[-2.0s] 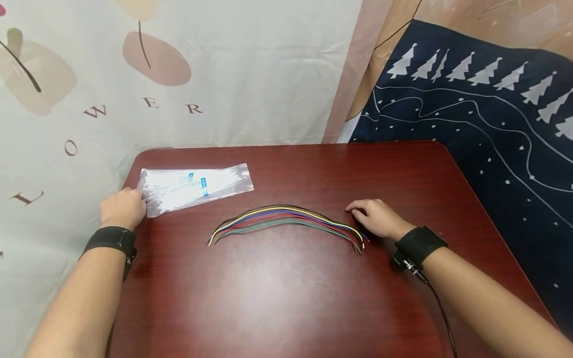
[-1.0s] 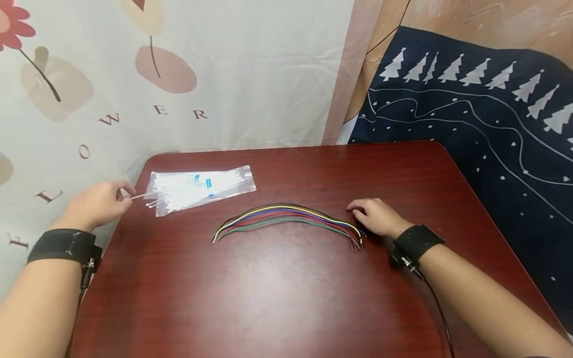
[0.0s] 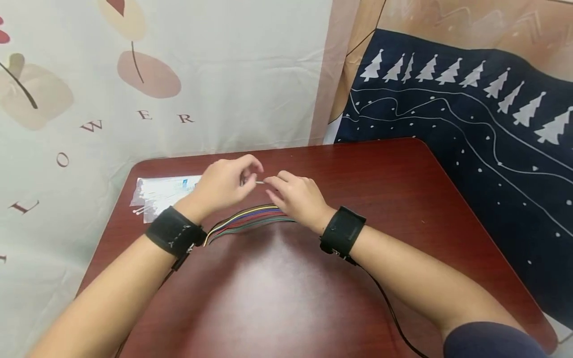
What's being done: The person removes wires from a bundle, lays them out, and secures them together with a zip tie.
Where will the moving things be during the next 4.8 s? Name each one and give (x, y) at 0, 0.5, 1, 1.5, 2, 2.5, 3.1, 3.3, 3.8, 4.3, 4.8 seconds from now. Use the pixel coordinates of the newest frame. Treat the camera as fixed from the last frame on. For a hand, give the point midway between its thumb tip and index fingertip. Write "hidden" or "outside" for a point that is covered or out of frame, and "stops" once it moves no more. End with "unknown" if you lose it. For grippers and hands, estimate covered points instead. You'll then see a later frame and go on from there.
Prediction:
white zip tie: (261, 183) (287, 197) (276, 234) (279, 223) (280, 225) (280, 225) (281, 223) (282, 221) (281, 209) (284, 206) (287, 201)
left hand: (256, 173) (274, 174) (272, 196) (274, 203) (272, 202) (273, 200) (275, 199) (274, 198) (282, 196) (282, 192) (286, 193)
right hand: (268, 189) (283, 208) (283, 254) (284, 248) (285, 248) (284, 248) (284, 247) (283, 245) (279, 222) (282, 210) (286, 203)

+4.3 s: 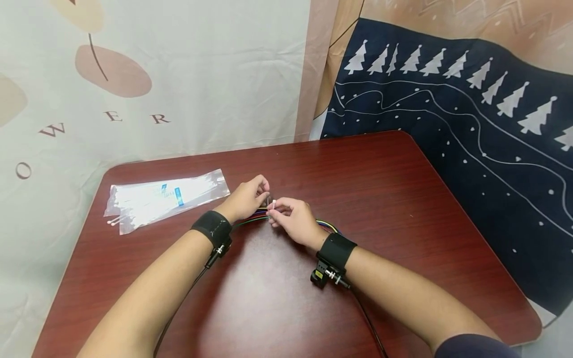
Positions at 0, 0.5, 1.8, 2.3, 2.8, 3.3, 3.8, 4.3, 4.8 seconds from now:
white zip tie: (271, 207) (273, 202) (275, 221) (274, 221) (275, 223) (277, 221) (271, 219) stops
left hand: (269, 193) (272, 194) (276, 202) (275, 200) (277, 199) (275, 202) (273, 202) stops

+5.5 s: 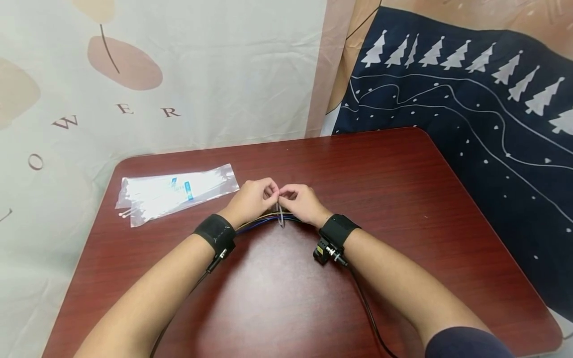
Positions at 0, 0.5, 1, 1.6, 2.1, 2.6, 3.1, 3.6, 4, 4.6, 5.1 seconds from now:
white zip tie: (280, 213) (282, 213) (279, 207) (272, 191) (269, 183) (270, 183) (279, 190) (286, 192) (285, 215) (290, 223) (293, 224)
left hand: (278, 196) (277, 194) (277, 186) (268, 171) (263, 155) (263, 155) (270, 196) (274, 220) (273, 219) (270, 219) (267, 218)
right hand: (278, 197) (276, 200) (277, 201) (275, 210) (275, 215) (275, 215) (276, 215) (277, 213) (277, 213) (283, 213) (293, 212)

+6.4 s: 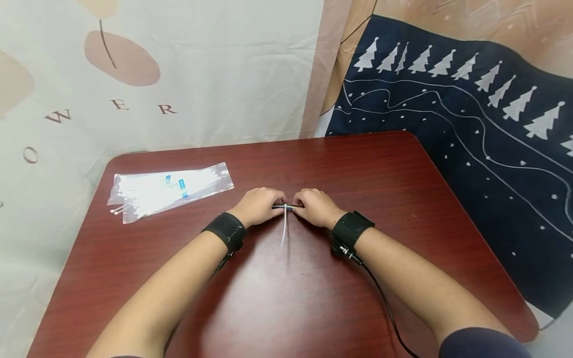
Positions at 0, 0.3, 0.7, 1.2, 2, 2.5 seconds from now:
white zip tie: (285, 226) (287, 226) (288, 226) (281, 212) (268, 215) (262, 211)
left hand: (285, 209) (288, 209) (284, 207) (268, 205) (257, 207) (253, 209)

